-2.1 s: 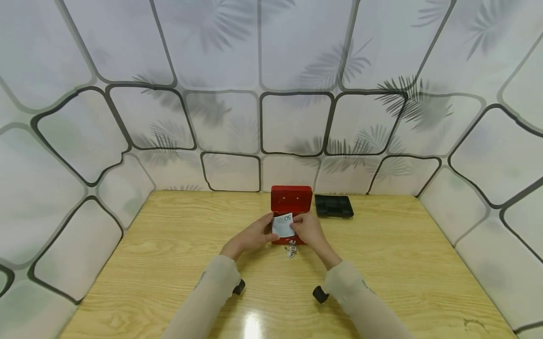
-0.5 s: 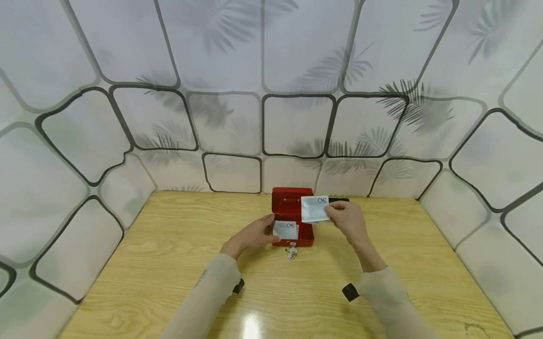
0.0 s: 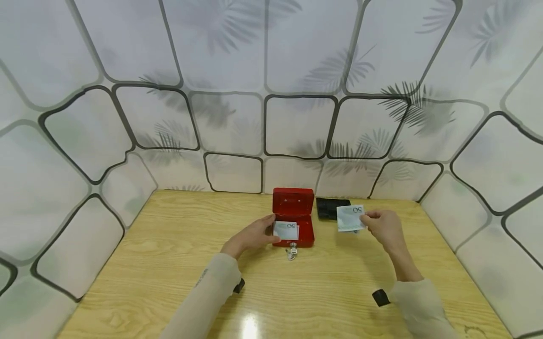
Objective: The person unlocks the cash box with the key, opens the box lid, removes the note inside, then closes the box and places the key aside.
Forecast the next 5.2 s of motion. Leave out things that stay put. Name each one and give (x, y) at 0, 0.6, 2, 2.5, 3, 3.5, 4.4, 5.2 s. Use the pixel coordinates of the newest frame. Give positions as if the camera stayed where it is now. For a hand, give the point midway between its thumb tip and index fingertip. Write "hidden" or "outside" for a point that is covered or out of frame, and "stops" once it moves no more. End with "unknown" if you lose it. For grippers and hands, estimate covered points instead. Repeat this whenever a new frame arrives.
folded pale green 50 banknote: (350, 218) (340, 233) (328, 235) stops
right hand: (360, 218) (349, 233) (337, 235) (337, 235) (337, 235) (337, 226) (307, 220) (296, 231)

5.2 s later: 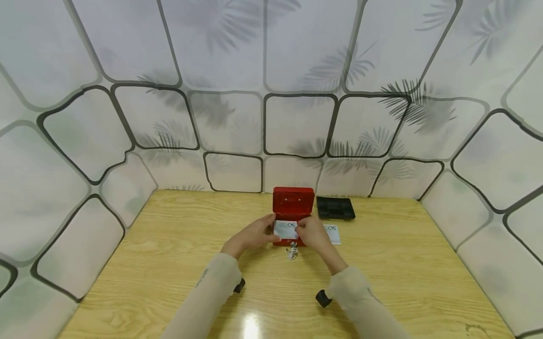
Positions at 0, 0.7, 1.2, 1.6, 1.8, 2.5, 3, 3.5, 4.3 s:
folded pale green 50 banknote: (286, 230) (286, 228) (285, 228) (286, 226) (287, 225) (297, 213) (314, 210) (347, 216) (360, 232)
right hand: (296, 231) (296, 227) (291, 227) (294, 229) (295, 227) (305, 216) (323, 211) (356, 218) (369, 234)

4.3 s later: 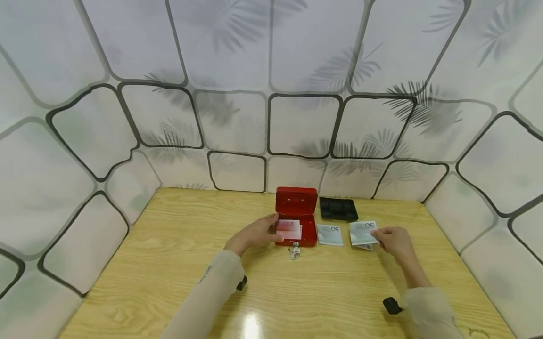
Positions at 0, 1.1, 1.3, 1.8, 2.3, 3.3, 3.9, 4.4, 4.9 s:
right hand: (372, 236) (368, 238) (367, 238) (368, 238) (370, 237) (322, 218) (301, 222) (300, 234) (298, 226)

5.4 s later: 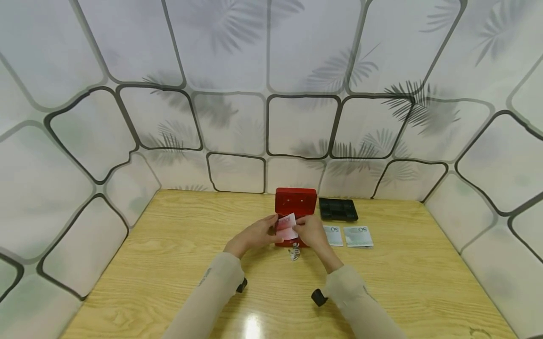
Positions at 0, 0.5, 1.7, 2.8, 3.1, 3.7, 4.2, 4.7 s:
folded pink 100 banknote: (287, 227) (288, 223) (317, 211) (396, 231) (392, 238) (389, 239) stops
right hand: (294, 225) (296, 224) (327, 211) (407, 231) (404, 238) (399, 238) (399, 239) (403, 234)

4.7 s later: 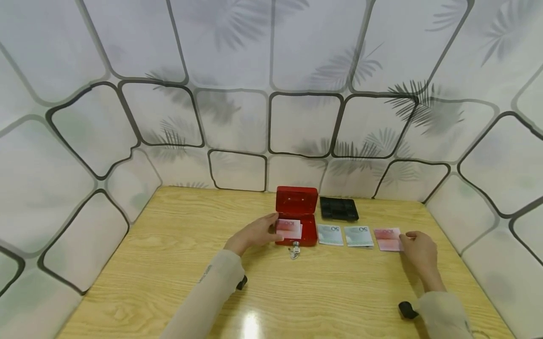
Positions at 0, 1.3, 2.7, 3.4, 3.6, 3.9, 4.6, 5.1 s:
folded pink 100 banknote: (288, 229) (288, 229) (288, 229) (289, 228) (289, 228) (289, 228) (295, 216) (313, 208)
right hand: (404, 234) (322, 220) (298, 231) (299, 228) (303, 230) (304, 234) (305, 218) (323, 210)

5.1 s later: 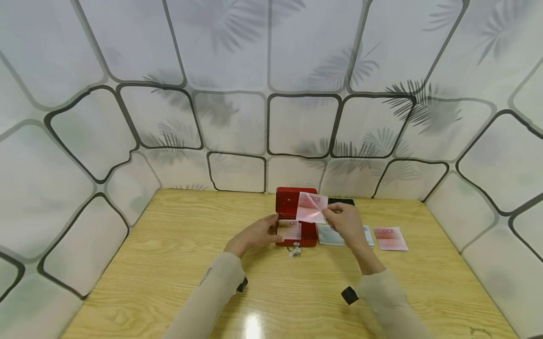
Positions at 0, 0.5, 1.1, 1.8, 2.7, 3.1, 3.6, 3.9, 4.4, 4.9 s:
folded pink 100 banknote: (312, 208) (351, 215) (364, 245) (339, 261) (336, 263) stops
right hand: (323, 211) (363, 218) (376, 248) (352, 263) (347, 265) (348, 264) (350, 258) (345, 242) (318, 223) (302, 221)

